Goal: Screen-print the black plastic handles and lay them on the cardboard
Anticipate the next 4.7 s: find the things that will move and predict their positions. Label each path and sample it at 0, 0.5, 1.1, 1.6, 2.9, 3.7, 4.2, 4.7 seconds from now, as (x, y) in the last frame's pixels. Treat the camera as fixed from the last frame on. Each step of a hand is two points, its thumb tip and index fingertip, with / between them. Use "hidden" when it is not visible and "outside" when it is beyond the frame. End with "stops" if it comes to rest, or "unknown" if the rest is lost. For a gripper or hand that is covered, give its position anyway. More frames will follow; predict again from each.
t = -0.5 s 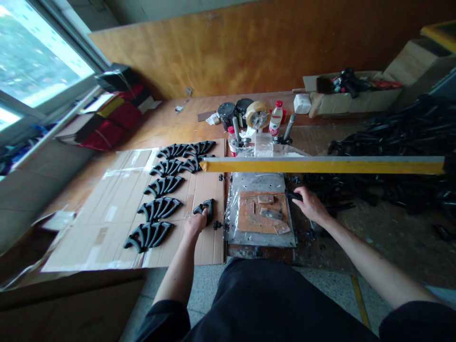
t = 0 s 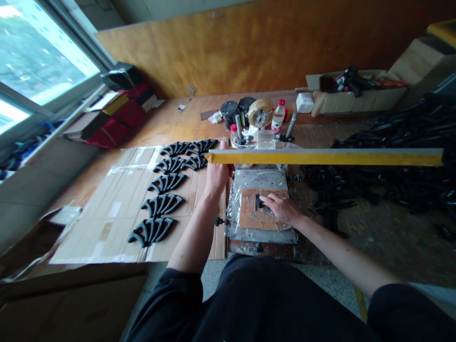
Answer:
aluminium screen-printing frame: (306, 155) (276, 206) (273, 203) (273, 204) (293, 159) (305, 155) (278, 203) (272, 202)
ink-covered squeegee: (266, 140) (266, 140) (265, 214) (265, 195) (268, 141) (268, 141) (268, 141) (265, 207)
black plastic handle: (264, 202) hidden hidden hidden (195, 217) stops
black plastic handle: hidden hidden hidden hidden (328, 195) (266, 207) hidden hidden
left hand: (224, 145)/(235, 151) (238, 200)/(240, 195) (242, 207)/(239, 200) (242, 207)/(239, 198) (201, 213)/(204, 223) (213, 151)/(227, 157) (236, 199)/(239, 197) (243, 208)/(240, 201)
right hand: (269, 206)/(260, 200) (298, 185)/(296, 180) (275, 213)/(269, 218) (263, 202)/(257, 197) (336, 199)/(326, 189) (267, 206)/(270, 205) unknown

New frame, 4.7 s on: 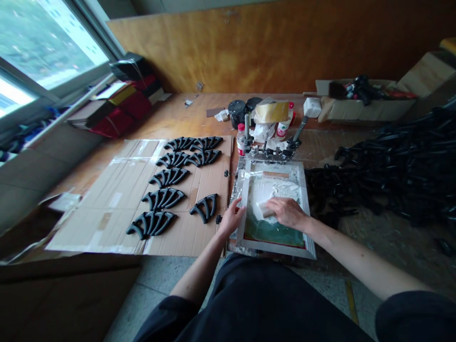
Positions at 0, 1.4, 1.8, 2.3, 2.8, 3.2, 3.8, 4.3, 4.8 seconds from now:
aluminium screen-printing frame: (274, 204) (310, 163) (310, 163) (310, 163) (279, 207) (274, 206) (274, 206) (297, 183) (301, 160)
ink-covered squeegee: (269, 209) (275, 142) (275, 142) (275, 142) (275, 142) (267, 198) (269, 215) (274, 144) (274, 144)
black plastic handle: hidden (257, 211) (191, 222) (193, 221) stops
black plastic handle: hidden hidden hidden (268, 206) hidden hidden hidden hidden (251, 216)
left hand: (245, 208)/(243, 201) (259, 206)/(266, 215) (197, 215)/(203, 223) (216, 176)/(222, 179) (240, 202)/(242, 197) (243, 208)/(242, 202) (243, 208)/(242, 202) (229, 168)/(243, 172) (257, 214)/(262, 220)
right hand: (274, 208)/(269, 210) (265, 211)/(267, 212) (313, 206)/(304, 206) (275, 205)/(268, 202) unknown

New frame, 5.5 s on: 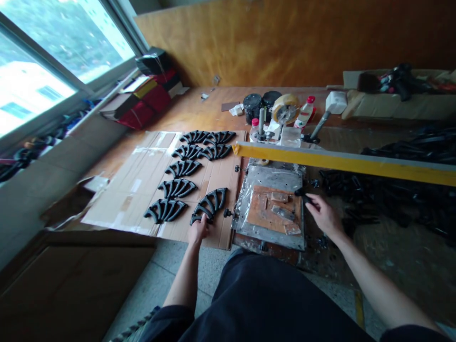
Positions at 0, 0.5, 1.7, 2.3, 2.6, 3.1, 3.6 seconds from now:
aluminium screen-printing frame: (321, 160) (321, 160) (321, 160) (335, 170) (292, 206) (283, 205) (282, 205)
ink-covered squeegee: (291, 138) (291, 138) (291, 138) (291, 138) (291, 138) (276, 198) (275, 217)
black plastic handle: (224, 196) (219, 196) (223, 164) stops
black plastic handle: (217, 199) (208, 198) (215, 162) (218, 167) stops
black plastic handle: (212, 202) (206, 202) (211, 164) (212, 168) stops
black plastic handle: (205, 208) (199, 208) (204, 165) (206, 169) stops
black plastic handle: (217, 217) (196, 218) (198, 169) (200, 173) stops
black plastic handle: (306, 199) hidden (215, 202) stops
right hand: (310, 204)/(309, 197) (257, 209)/(253, 207) (218, 183)/(217, 179) (275, 220)/(270, 216) (332, 187)/(329, 181) (283, 202)/(279, 205) (282, 215)/(273, 214)

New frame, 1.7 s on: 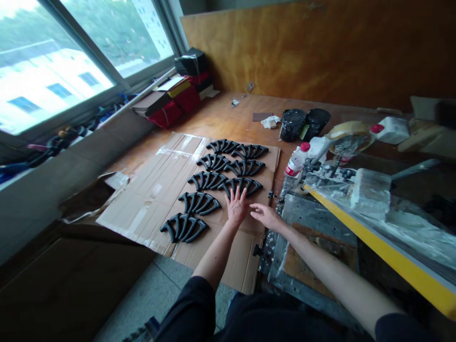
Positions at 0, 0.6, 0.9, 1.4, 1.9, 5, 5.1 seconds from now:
aluminium screen-printing frame: (388, 223) (439, 245) (346, 264) (321, 248) (320, 248) (382, 267) (357, 263)
ink-covered squeegee: (370, 194) (370, 194) (370, 194) (349, 270) (356, 308) (388, 237) (388, 237)
left hand: (247, 202)/(245, 189) (331, 213)/(337, 202) (314, 254)/(310, 244) (295, 252)/(289, 237) (295, 252)/(288, 238) (324, 248)/(333, 247) (314, 256)/(318, 253)
right hand: (252, 213)/(249, 205) (335, 292)/(322, 279) (427, 265)/(415, 250) (346, 267)/(338, 267) (346, 288)/(331, 281) unknown

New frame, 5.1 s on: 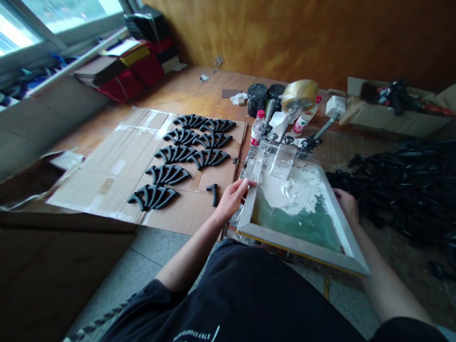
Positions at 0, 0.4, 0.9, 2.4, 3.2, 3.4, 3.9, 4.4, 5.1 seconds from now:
aluminium screen-printing frame: (295, 201) (278, 200) (278, 200) (319, 163) (302, 188) (279, 202) (277, 201) (278, 201) (336, 173)
ink-covered squeegee: (283, 162) (278, 177) (268, 201) (290, 135) (290, 135) (290, 135) (275, 210) (280, 200) (300, 136)
black plastic handle: hidden hidden hidden (339, 232) hidden hidden hidden hidden (276, 198)
left hand: (248, 181)/(256, 185) (250, 198)/(248, 190) (249, 197)/(248, 192) (211, 193)/(211, 201) (253, 157)/(264, 166) (252, 194)/(251, 189) (250, 197)/(248, 193) (250, 196)/(249, 193) (257, 154)/(264, 154)
right hand: (326, 189)/(318, 186) (274, 183)/(274, 180) (281, 204)/(271, 201) (344, 235)/(333, 232) (296, 197)/(294, 194) (321, 182)/(321, 176) (285, 210)/(276, 211) (277, 205)/(270, 200) (281, 202)/(283, 203)

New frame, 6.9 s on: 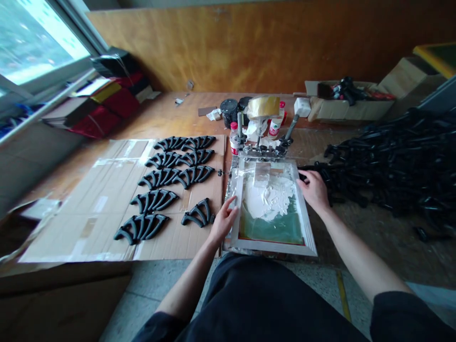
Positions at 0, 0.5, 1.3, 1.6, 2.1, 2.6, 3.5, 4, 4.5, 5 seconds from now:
aluminium screen-printing frame: (269, 203) (269, 202) (274, 202) (307, 160) (298, 159) (298, 159) (270, 204) (269, 202) (269, 202) (292, 173)
ink-covered squeegee: (261, 176) (262, 211) (265, 141) (265, 141) (265, 141) (265, 141) (265, 141) (260, 208) (263, 210) (262, 152)
black plastic handle: hidden hidden hidden (264, 202) (230, 213) (186, 226) stops
black plastic handle: hidden hidden hidden hidden hidden (307, 195) hidden hidden hidden (262, 202)
left hand: (238, 208)/(236, 198) (239, 209)/(236, 202) (234, 197)/(237, 194) (224, 155)/(235, 154) (234, 211)/(240, 216) (195, 220)/(197, 234) (236, 208)/(234, 199) (238, 209)/(237, 203) (238, 209)/(236, 202) (218, 162)/(236, 166)
right hand: (298, 179)/(298, 172) (271, 209)/(265, 213) (276, 165)/(275, 150) (288, 185)/(289, 185) (276, 206)/(269, 207) (312, 200)/(306, 192) (303, 178)/(302, 173) (269, 208)/(262, 210) (266, 212)/(258, 211) unknown

